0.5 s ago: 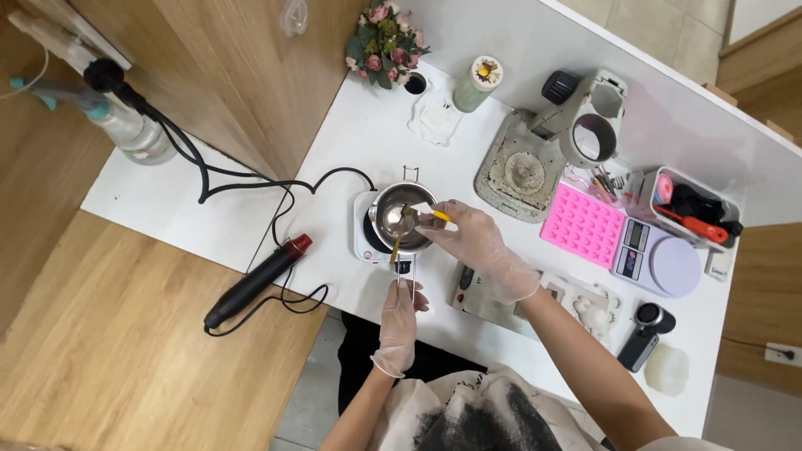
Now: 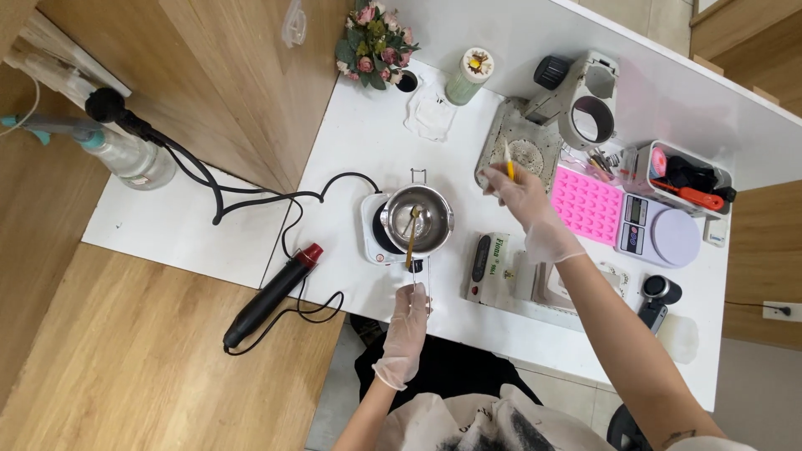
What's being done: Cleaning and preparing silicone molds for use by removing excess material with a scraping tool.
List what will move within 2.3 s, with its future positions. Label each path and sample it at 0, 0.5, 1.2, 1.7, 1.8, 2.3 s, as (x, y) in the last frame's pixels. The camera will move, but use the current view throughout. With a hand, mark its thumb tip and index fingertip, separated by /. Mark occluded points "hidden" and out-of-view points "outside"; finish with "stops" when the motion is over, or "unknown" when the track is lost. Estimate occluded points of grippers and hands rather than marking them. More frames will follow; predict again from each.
yellow-handled scraping tool: (510, 165) (435, 154) (426, 148) (414, 158) (413, 159) (400, 162)
black heat gun with red nozzle: (271, 296) (281, 288) (296, 254) stops
left hand: (420, 291)/(423, 291) (350, 237)/(337, 215) (371, 179)/(358, 152) (381, 177)/(383, 154) stops
right hand: (491, 169)/(482, 177) (448, 158)/(441, 152) (428, 153)/(423, 138) (418, 162)/(422, 157) (417, 162)/(422, 159) (402, 165)/(410, 161)

